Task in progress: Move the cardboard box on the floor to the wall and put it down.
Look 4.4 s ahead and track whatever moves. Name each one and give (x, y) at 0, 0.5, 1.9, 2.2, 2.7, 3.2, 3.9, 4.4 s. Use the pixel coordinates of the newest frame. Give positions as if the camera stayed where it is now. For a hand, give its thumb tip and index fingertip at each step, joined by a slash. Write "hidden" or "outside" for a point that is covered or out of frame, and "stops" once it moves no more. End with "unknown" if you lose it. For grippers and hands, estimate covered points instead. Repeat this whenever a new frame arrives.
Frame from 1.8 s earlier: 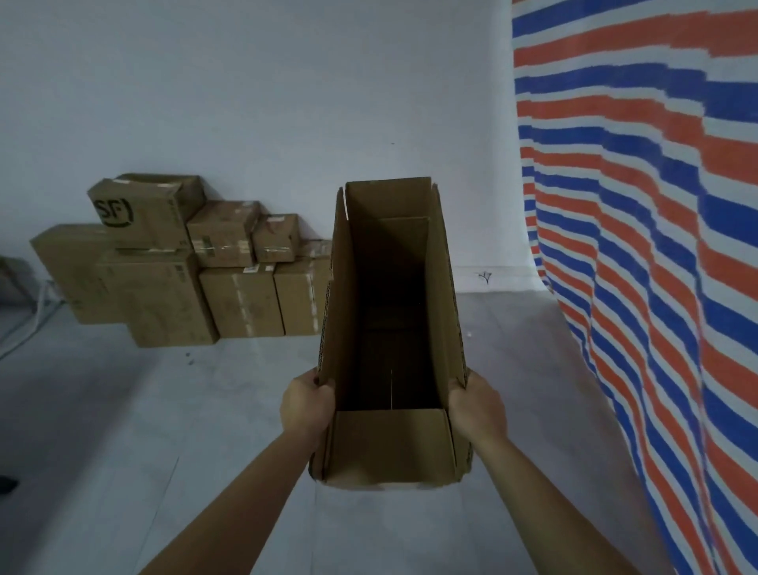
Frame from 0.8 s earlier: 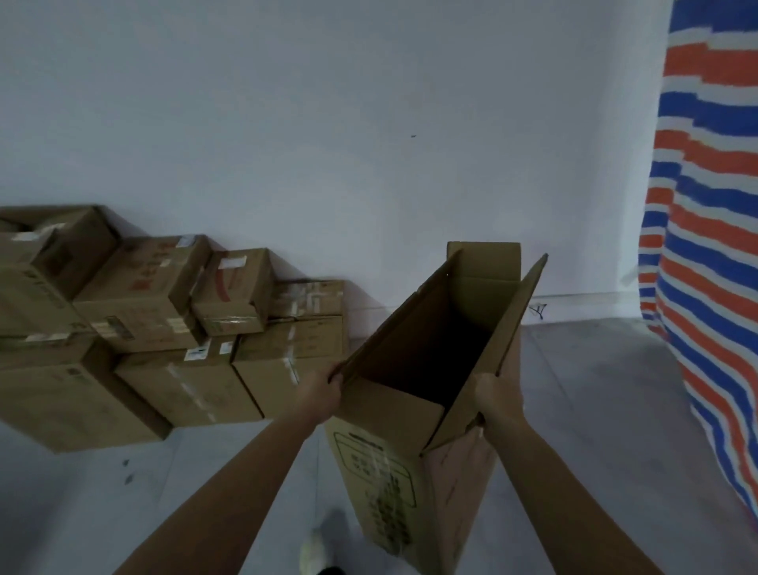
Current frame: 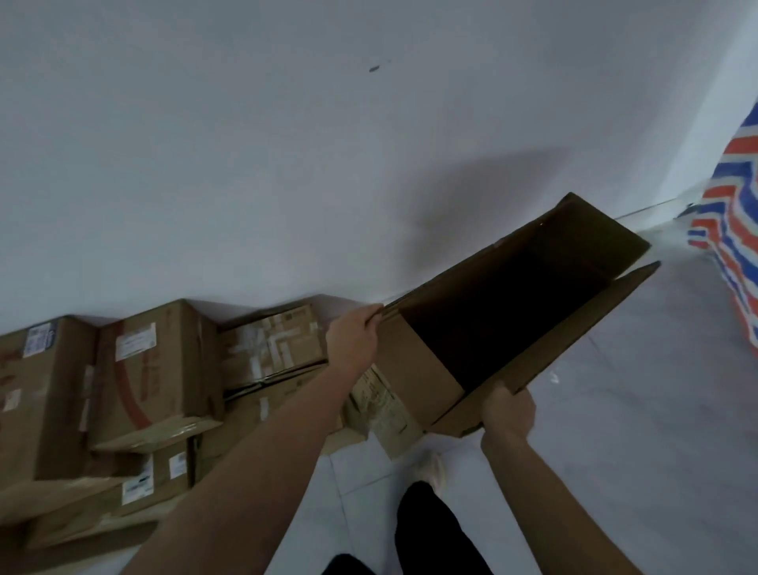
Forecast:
open narrow cardboard box: (491, 320) (432, 287) (388, 303) (388, 303) (388, 303) hidden hidden hidden
left hand: (377, 312)/(382, 305) (335, 286)/(338, 282) (299, 154)/(286, 192) (392, 30)/(356, 100) unknown
right hand: (506, 386)/(496, 385) (414, 338)/(418, 342) (416, 166)/(398, 173) (529, 105)/(503, 129) unknown

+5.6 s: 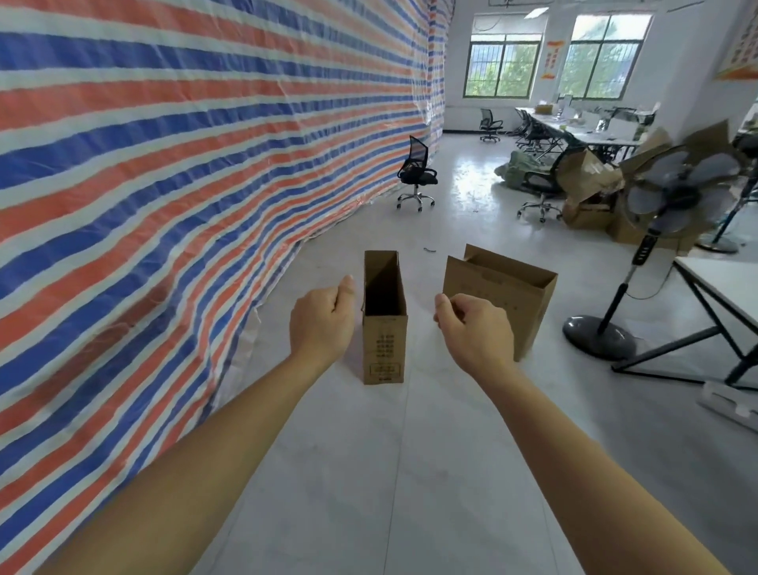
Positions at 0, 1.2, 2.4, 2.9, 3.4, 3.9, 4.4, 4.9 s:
open narrow cardboard box: (384, 317) (384, 317) (368, 284) (313, 267) (247, 354) outside hidden hidden
left hand: (349, 276)/(350, 315) (365, 211)/(365, 219) (352, 265)/(348, 271) (335, 248)/(333, 257) (327, 333)/(330, 344) outside unknown
right hand: (437, 294)/(437, 327) (396, 211)/(401, 221) (395, 263)/(393, 266) (368, 237)/(365, 242) (329, 287)/(326, 294) (212, 465)/(195, 468) unknown

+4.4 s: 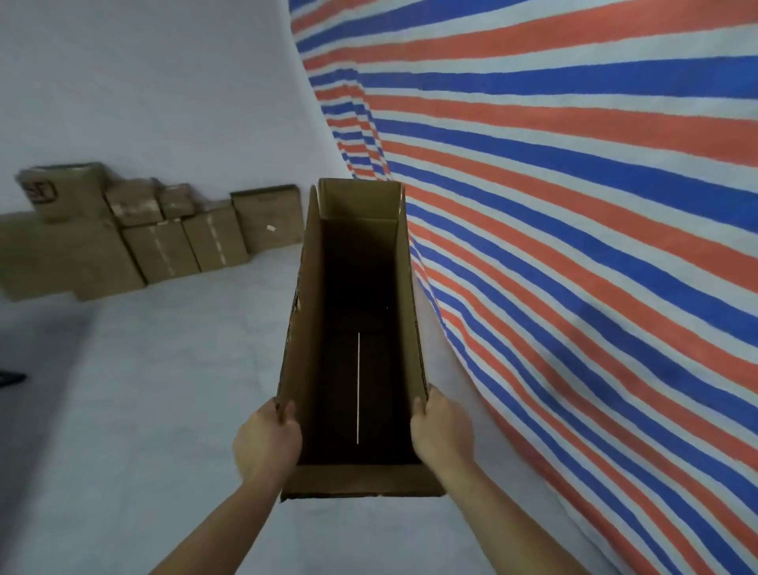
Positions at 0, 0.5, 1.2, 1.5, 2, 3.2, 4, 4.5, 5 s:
open narrow cardboard box: (358, 338) (274, 228) (254, 172) (239, 165) (255, 162) (271, 171) (269, 200) (256, 183) (256, 183)
left hand: (283, 403)/(286, 414) (229, 262)/(232, 272) (227, 194)/(229, 200) (216, 179)/(218, 185) (233, 167)/(235, 172) (242, 175)/(244, 176) (232, 206)/(232, 206) (236, 164)/(234, 167) (241, 91)/(243, 97)
right hand: (416, 394)/(422, 385) (314, 256)/(322, 257) (282, 186)/(286, 188) (263, 178)/(266, 182) (268, 171)/(268, 175) (264, 177)/(267, 182) (242, 208)/(251, 211) (253, 166)/(261, 167) (250, 94)/(255, 99)

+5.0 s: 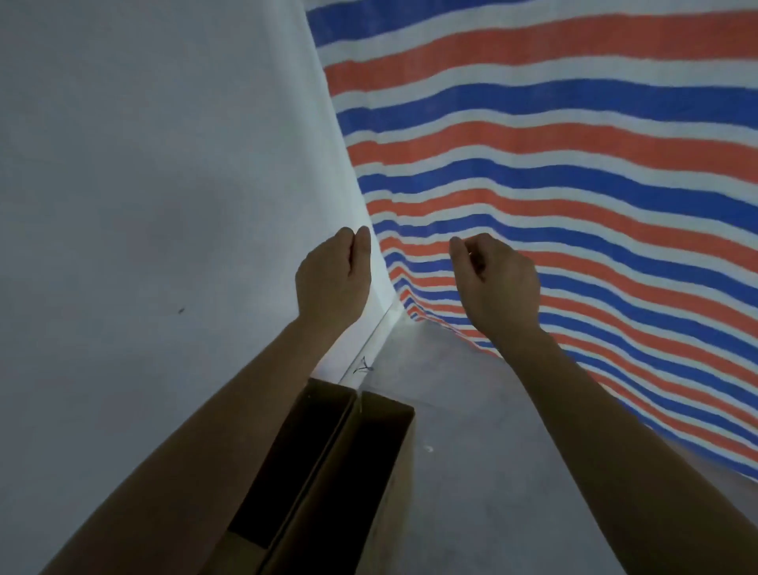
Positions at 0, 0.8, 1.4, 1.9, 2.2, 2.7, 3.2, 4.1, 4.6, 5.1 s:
left hand: (367, 233)/(360, 262) outside unknown

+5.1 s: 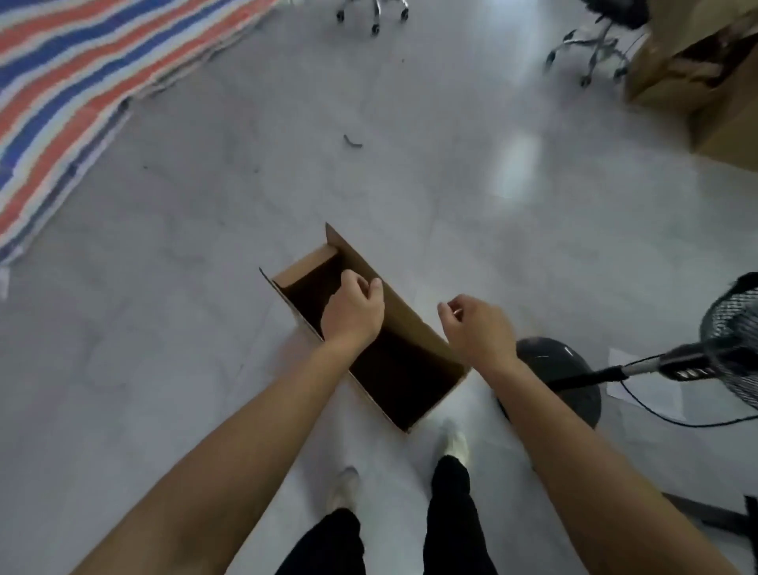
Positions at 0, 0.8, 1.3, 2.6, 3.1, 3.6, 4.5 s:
open cardboard box with raised side flaps: (373, 341) (345, 342) (241, 238) hidden hidden hidden hidden
left hand: (377, 275)/(367, 285) (355, 399)/(339, 405) (204, 330)/(190, 330) unknown
right hand: (440, 300)/(443, 312) (423, 354)/(421, 352) (337, 272)/(340, 274) unknown

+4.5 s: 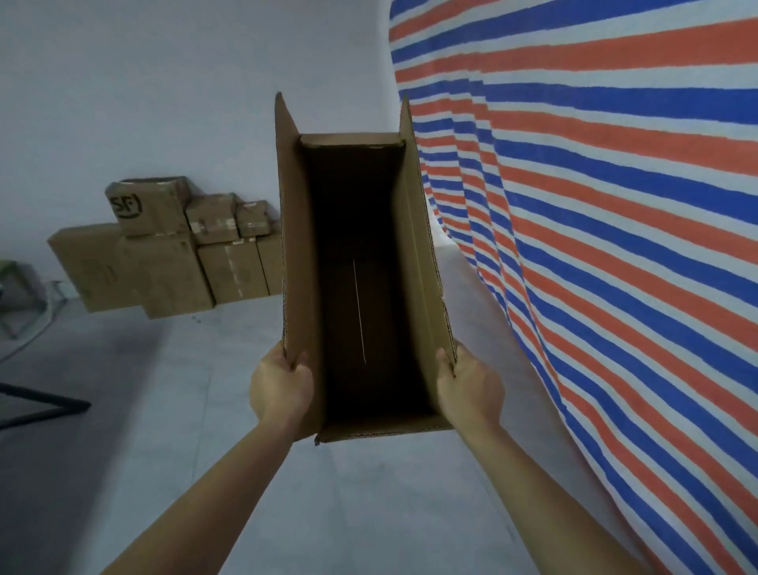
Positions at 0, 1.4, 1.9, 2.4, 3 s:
open cardboard box with raised side flaps: (361, 285) (337, 188) (354, 190) (353, 207) (347, 234)
left hand: (298, 353)/(299, 341) (314, 194)/(311, 192) (328, 199)/(331, 197) (328, 215)/(328, 216) (313, 241)/(310, 241)
right hand: (439, 346)/(448, 339) (356, 195)/(354, 196) (362, 199)/(359, 197) (354, 214)/(350, 215) (334, 244)/(344, 245)

